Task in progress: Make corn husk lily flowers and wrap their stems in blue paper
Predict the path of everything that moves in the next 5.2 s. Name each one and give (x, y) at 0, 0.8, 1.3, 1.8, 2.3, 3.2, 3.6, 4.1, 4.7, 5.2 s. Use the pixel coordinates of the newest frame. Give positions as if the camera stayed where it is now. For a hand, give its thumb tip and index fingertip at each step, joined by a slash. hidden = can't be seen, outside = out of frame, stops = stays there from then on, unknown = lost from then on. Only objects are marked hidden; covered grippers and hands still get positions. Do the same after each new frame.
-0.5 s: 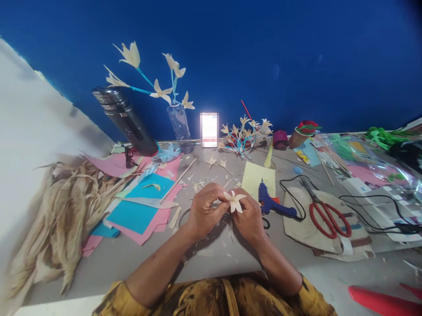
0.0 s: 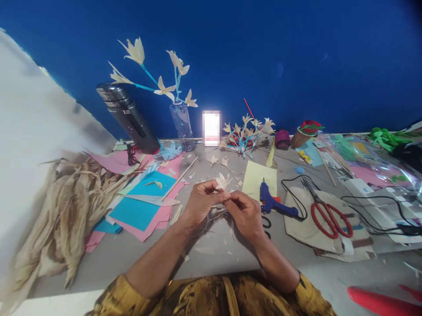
corn husk lily with thin stem: (222, 184) (224, 186) (216, 171) (215, 175) (208, 171) (181, 155) (165, 171) (174, 190) (184, 204) (206, 178)
left hand: (232, 195)/(224, 195) (224, 189)/(223, 193) (223, 187)/(216, 188) (222, 187)/(216, 187) (220, 186)/(212, 186) (196, 169)/(188, 172) (180, 185)/(171, 190) (187, 203)/(180, 208) (197, 213)/(193, 216) (217, 195)/(209, 197)
right hand: (226, 199)/(225, 205) (232, 197)/(230, 195) (244, 225)/(239, 229) (240, 237)/(234, 238) (242, 237)/(235, 237) (260, 229)/(253, 228) (262, 226)/(256, 226) (239, 227)/(235, 231) (224, 223)/(220, 223) (218, 221)/(215, 223)

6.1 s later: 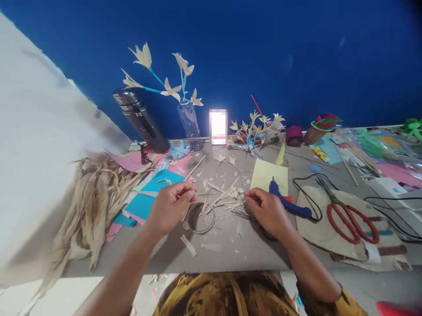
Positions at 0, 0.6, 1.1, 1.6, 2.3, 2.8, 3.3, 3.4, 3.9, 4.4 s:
corn husk lily with thin stem: (192, 189) (238, 188) (240, 196) (233, 191) (236, 197) (236, 198) (236, 198) (236, 198) (220, 184) (215, 180)
left hand: (198, 192)/(198, 194) (234, 182)/(232, 183) (237, 197)/(232, 198) (234, 202)/(229, 204) (237, 204)/(233, 207) (237, 207)/(233, 206) (238, 208)/(233, 207) (238, 208)/(234, 207) (225, 193)/(223, 197) (222, 189)/(220, 192)
right hand: (248, 199)/(246, 203) (254, 203)/(254, 208) (244, 196)/(242, 191) (257, 188)/(257, 187) (254, 196)/(248, 201) (250, 197)/(245, 203) (248, 196)/(245, 205) (248, 197)/(244, 206) (244, 218)/(239, 223) (242, 236)/(238, 243)

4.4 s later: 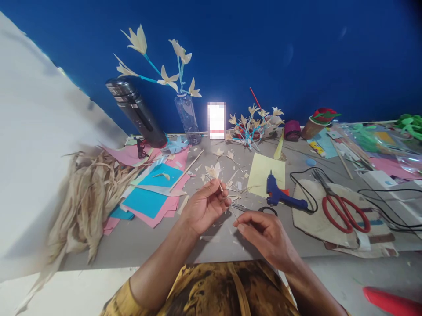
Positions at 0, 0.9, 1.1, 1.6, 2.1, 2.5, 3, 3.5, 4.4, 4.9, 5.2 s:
left hand: (221, 182)/(218, 185) (219, 181)/(216, 186) (219, 181)/(217, 186) (220, 180)/(217, 185) (221, 181)/(218, 186) (222, 182)/(221, 188) (224, 182)/(224, 189) (223, 180)/(221, 185) (227, 184)/(224, 191) (228, 185)/(223, 194) (228, 187)/(224, 194)
right hand: (240, 227)/(236, 233) (239, 225)/(235, 232) (238, 224)/(235, 232) (238, 225)/(234, 231) (238, 223)/(234, 229) (235, 218)/(232, 225) (233, 211)/(232, 220) (235, 212)/(229, 216) (240, 215)/(233, 218) (241, 216)/(235, 222) (240, 215)/(237, 226)

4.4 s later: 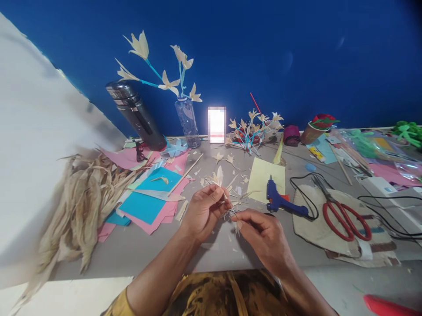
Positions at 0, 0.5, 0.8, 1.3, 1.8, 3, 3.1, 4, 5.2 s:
corn husk lily with thin stem: (218, 179) (219, 180) (220, 181) (225, 185) (224, 184) (216, 181) (217, 180) (218, 175) (219, 179)
right hand: (240, 222)/(232, 226) (241, 224)/(235, 230) (240, 223)/(237, 234) (242, 222)/(241, 237) (240, 221)/(239, 234) (237, 216)/(234, 221) (236, 216)/(234, 222) (233, 215)/(232, 222) (231, 216)/(232, 225)

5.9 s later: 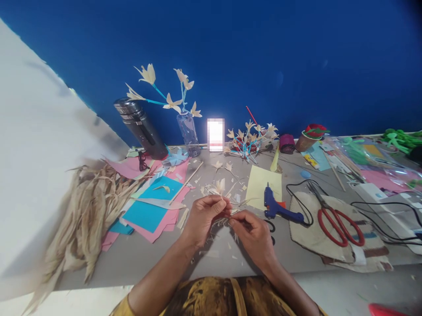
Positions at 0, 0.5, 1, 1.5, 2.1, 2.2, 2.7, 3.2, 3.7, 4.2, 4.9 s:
corn husk lily with thin stem: (220, 189) (225, 202) (223, 210) (246, 148) (229, 164) stops
light blue paper strip: (177, 156) (177, 156) (177, 156) (177, 156) (177, 156) (177, 156) (173, 153) (148, 166) (195, 212) (189, 213) (188, 214)
small black-handled scissors: (271, 227) (271, 227) (271, 227) (271, 227) (271, 227) (271, 227) (271, 227) (271, 227) (271, 227) (271, 227) (270, 246)
left hand: (228, 203)/(227, 203) (233, 213)/(233, 214) (226, 214)/(233, 214) (166, 214)/(168, 220) (153, 163)/(157, 169) (154, 161)/(159, 166) (167, 155)/(167, 156) (151, 158)/(147, 161) (182, 195)/(178, 197) (189, 225)/(186, 230) (190, 221)/(190, 216)
right hand: (233, 221)/(231, 225) (235, 217)/(230, 219) (233, 218)/(228, 222) (248, 187)/(246, 189) (230, 186)/(229, 188) (230, 187)/(229, 188) (230, 186)/(230, 185) (228, 190)/(227, 193) (205, 229)/(205, 239) (229, 239)/(225, 245) (279, 258)/(274, 254)

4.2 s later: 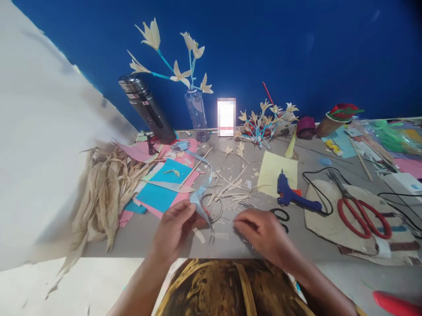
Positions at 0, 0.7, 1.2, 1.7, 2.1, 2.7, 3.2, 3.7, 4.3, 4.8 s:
light blue paper strip: (200, 195) (199, 196) (210, 194) (214, 208) (216, 201) (213, 198) (214, 198) (214, 200) (214, 198) (200, 206)
small black-handled scissors: (270, 214) (284, 232) (237, 239) (228, 241) (227, 233) (226, 221) (223, 221) (223, 220) (225, 215) (263, 190)
left hand: (199, 206)/(197, 211) (200, 203)/(200, 198) (209, 211)/(207, 190) (212, 216)/(216, 205) (215, 208)/(218, 200) (213, 204)/(211, 203) (210, 206)/(205, 205) (210, 206)/(206, 204) (211, 206)/(208, 205) (200, 210)/(198, 213)
right hand: (240, 222)/(236, 228) (292, 244)/(286, 240) (240, 266)/(240, 258) (232, 265)/(228, 258) (235, 254)/(226, 248) (241, 227)/(222, 240) (238, 229)/(220, 242) (240, 231)/(221, 243) (241, 229)/(225, 235) (258, 199)/(247, 212)

